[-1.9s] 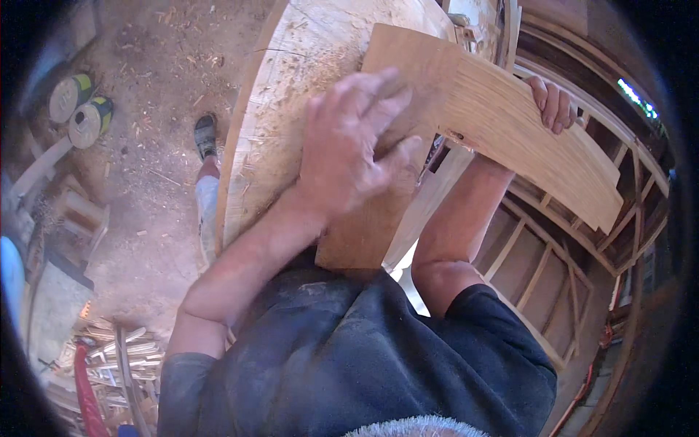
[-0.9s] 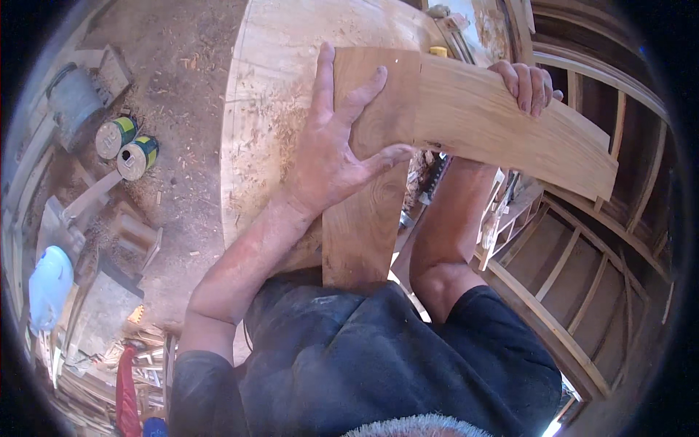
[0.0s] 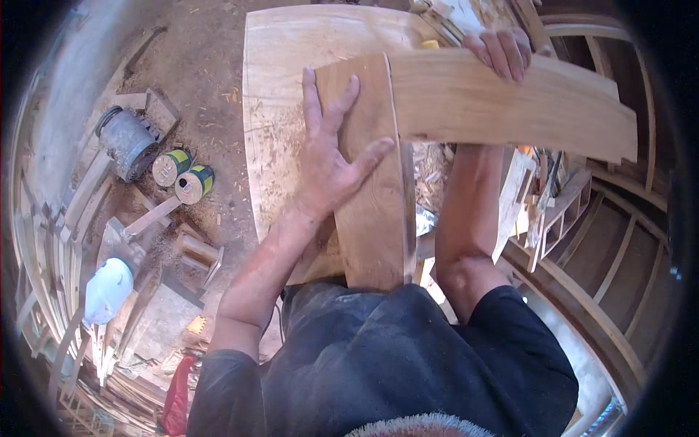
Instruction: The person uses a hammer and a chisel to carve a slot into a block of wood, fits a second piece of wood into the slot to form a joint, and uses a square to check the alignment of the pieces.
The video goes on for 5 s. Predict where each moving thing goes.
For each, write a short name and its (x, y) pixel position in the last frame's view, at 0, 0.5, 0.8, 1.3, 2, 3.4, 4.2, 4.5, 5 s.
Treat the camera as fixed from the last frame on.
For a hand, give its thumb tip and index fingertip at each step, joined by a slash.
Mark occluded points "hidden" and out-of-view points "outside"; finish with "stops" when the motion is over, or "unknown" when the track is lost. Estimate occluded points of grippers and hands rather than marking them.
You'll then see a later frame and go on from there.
L-shaped wooden assembly (block with fitted plank): (404, 109) (412, 113) (418, 118) (407, 116) (423, 101) (451, 97) (445, 98) stops
wooden block with open mortise slot: hidden hidden hidden hidden (515, 208) (479, 218) stops
left hand: (391, 143)/(357, 77) (406, 166)/(375, 90) (405, 183)/(378, 107) (398, 184)/(367, 101) (411, 144)/(349, 63) (442, 115)/(471, 34) (438, 109)/(472, 31) stops
right hand: (541, 50)/(530, 72) (540, 49)/(544, 85) (549, 58)/(550, 89) (548, 47)/(551, 82) (518, 43)/(503, 49) (500, 226)/(498, 215) (477, 244)/(481, 217) (484, 230)/(484, 211) (479, 226)/(497, 199)

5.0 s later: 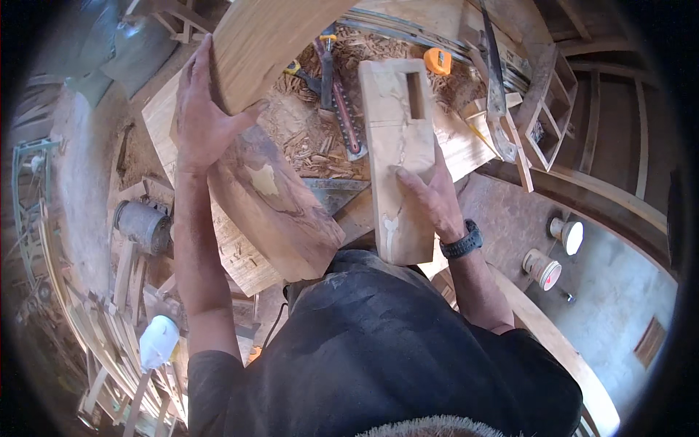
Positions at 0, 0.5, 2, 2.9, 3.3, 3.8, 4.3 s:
L-shaped wooden assembly (block with fitted plank): (240, 93) (242, 90) (183, 137) (170, 203) (169, 192) (142, 127) (176, 71)
wooden block with open mortise slot: (399, 158) (382, 158) (387, 148) stops
left hand: (258, 99)/(210, 32) (260, 99)/(213, 31) (262, 122)/(171, 113) (224, 214)/(165, 204) (211, 213)/(155, 201) (182, 154)/(130, 149) (192, 113)/(145, 97)
right hand: (399, 169)/(426, 128) (395, 168)/(409, 122) outside (336, 41)/(334, 32) (327, 63)/(326, 51) (308, 1)/outside outside

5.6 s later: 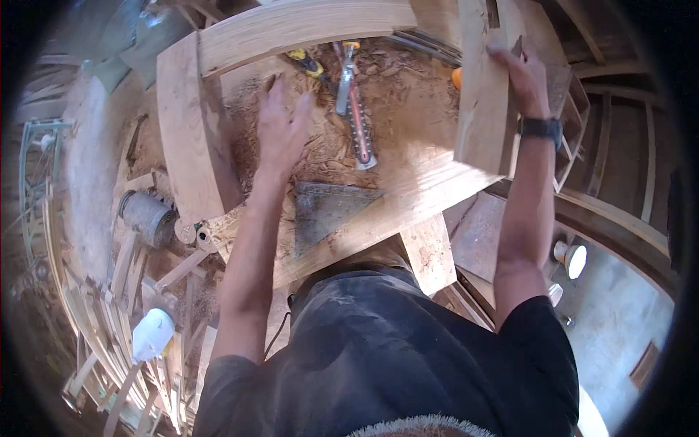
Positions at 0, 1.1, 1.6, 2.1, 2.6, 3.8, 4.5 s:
wooden block with open mortise slot: (488, 82) (482, 56) stops
bunch of hammer and chisels: (349, 96) (351, 80) (371, 76) (425, 134) (539, 109) (529, 82) (529, 92)
triangular metal square: (325, 210) (325, 210) (325, 210) (325, 210) (325, 210) (324, 184) (313, 193)
left hand: (313, 94)/(285, 70) (237, 89)/(226, 73) (225, 74)/(186, 52) (231, 60)/(208, 34) (316, 155)/(313, 123) (307, 167)/(307, 152) (291, 169)/(284, 150)
right hand: (491, 49)/(504, 39) (343, 77)/(377, 48) (380, 93)/(392, 50) (433, 167)/(429, 122) (540, 118)/(532, 99) (520, 89)/(531, 69) (339, 102)/(345, 70)

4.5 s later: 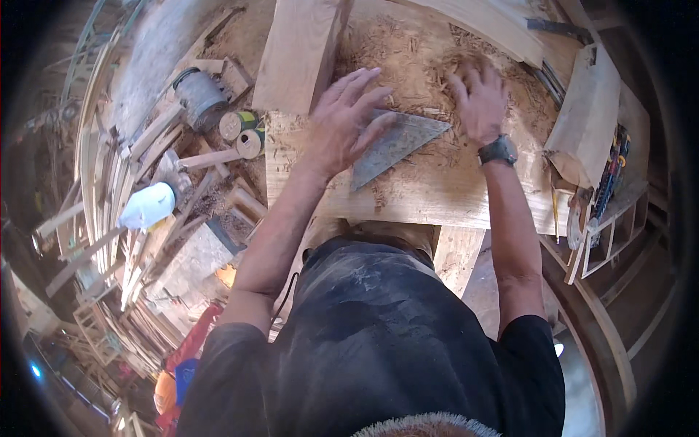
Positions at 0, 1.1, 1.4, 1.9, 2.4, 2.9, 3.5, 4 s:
L-shaped wooden assembly (block with fitted plank): (317, 16) outside outside (272, 46) (201, 55) (178, 86) (171, 91) (185, 89)
triangular metal square: (395, 142) (482, 98) (490, 87) (455, 91) (258, 207) (437, 16) (459, 68) (255, 221)
left hand: (384, 109)/(388, 89) (338, 26)/outside (326, 22)/outside (261, 33)/(253, 17) (173, 84)/(187, 68) (164, 117)/(176, 94) (147, 121)/(165, 106) (158, 96)/(177, 86)
right hand: (450, 78)/(468, 55) (485, 120)/(490, 94) (495, 115)/(511, 96) (465, 117)/(477, 95) (298, 206)/(282, 189) (447, 46)/(449, 27) (450, 103)/(450, 82) (305, 211)/(290, 193)

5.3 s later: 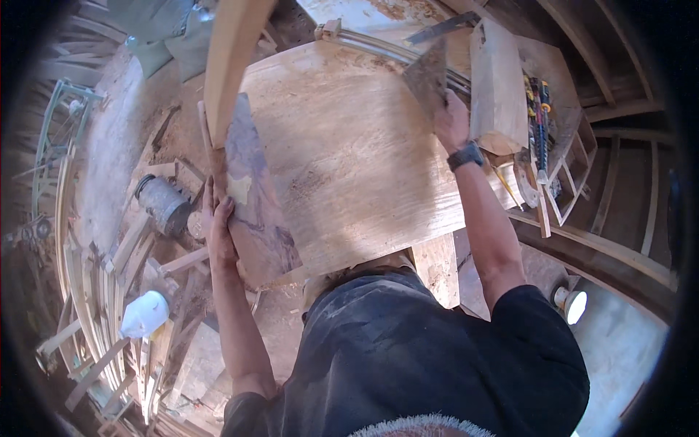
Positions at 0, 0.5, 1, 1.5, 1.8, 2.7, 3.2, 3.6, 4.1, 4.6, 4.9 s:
L-shaped wooden assembly (block with fitted plank): (232, 147) (247, 126) (255, 121) (276, 120) (277, 122) (274, 124) (273, 123) (272, 127) (271, 124) (266, 130) (259, 135)
triangular metal square: (429, 76) (448, 169) stops
wooden compartment box: (570, 164) (570, 164) (570, 164) (570, 164) (570, 164) (570, 164) (570, 164) (569, 178) (585, 101) outside (370, 1)
left hand: (221, 197)/(208, 177) (241, 192)/(214, 165) (251, 191)/(214, 161) (270, 192)/(226, 160) (266, 194)/(225, 161) (265, 193)/(223, 161) (264, 192)/(223, 161) (261, 195)/(220, 165) (268, 197)/(224, 165) (271, 196)/(231, 159) (274, 191)/(233, 155)
right hand: (432, 90)/(435, 88) (456, 181)/(460, 179) (510, 105)/(528, 93) (446, 71)/(446, 45) (404, 68)/(409, 56) (402, 55)/(404, 49) (576, 95)/(587, 97) (558, 197)/(551, 201) (595, 149)/(589, 142) outside outside

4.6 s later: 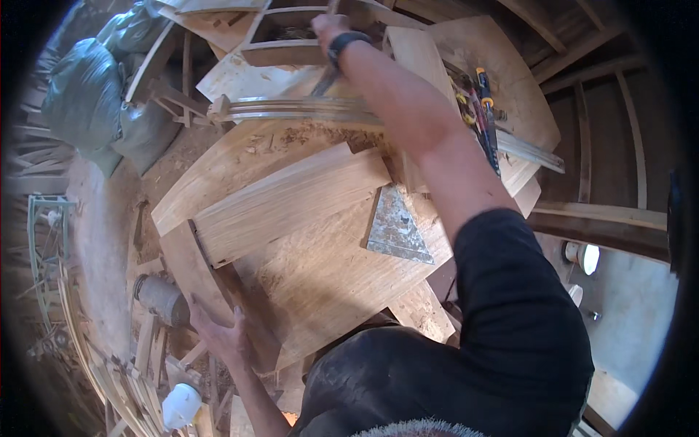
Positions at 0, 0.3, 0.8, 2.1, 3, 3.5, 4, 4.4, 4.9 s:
L-shaped wooden assembly (block with fitted plank): (213, 243) (208, 250) (218, 241) (235, 226) (226, 218) (222, 224) (226, 219) (220, 223) (220, 220)
triangular metal square: (395, 229) (395, 229) (395, 229) (358, 210) (346, 81) (346, 82) (344, 91) (317, 83) (283, 74)
wooden compartment box: (293, 31) (278, 46) hidden hidden (289, 78) stops
left hand: (240, 302)/(193, 282) (240, 298)/(193, 278) (252, 282)/(197, 257) (286, 219)/(270, 152) (281, 230)/(261, 156) (282, 231)/(258, 157) (282, 226)/(259, 154) (286, 228)/(261, 156) (281, 232)/(256, 156)
right hand: (343, 16)/(343, 16) (327, 23)/(334, 18) (428, 123)/(454, 81) (365, 212)/(371, 185) (340, 101)/(369, 78) (342, 94)/(365, 77) (347, 117)/(355, 101) (350, 125)/(350, 108) (294, 88)/(298, 72)

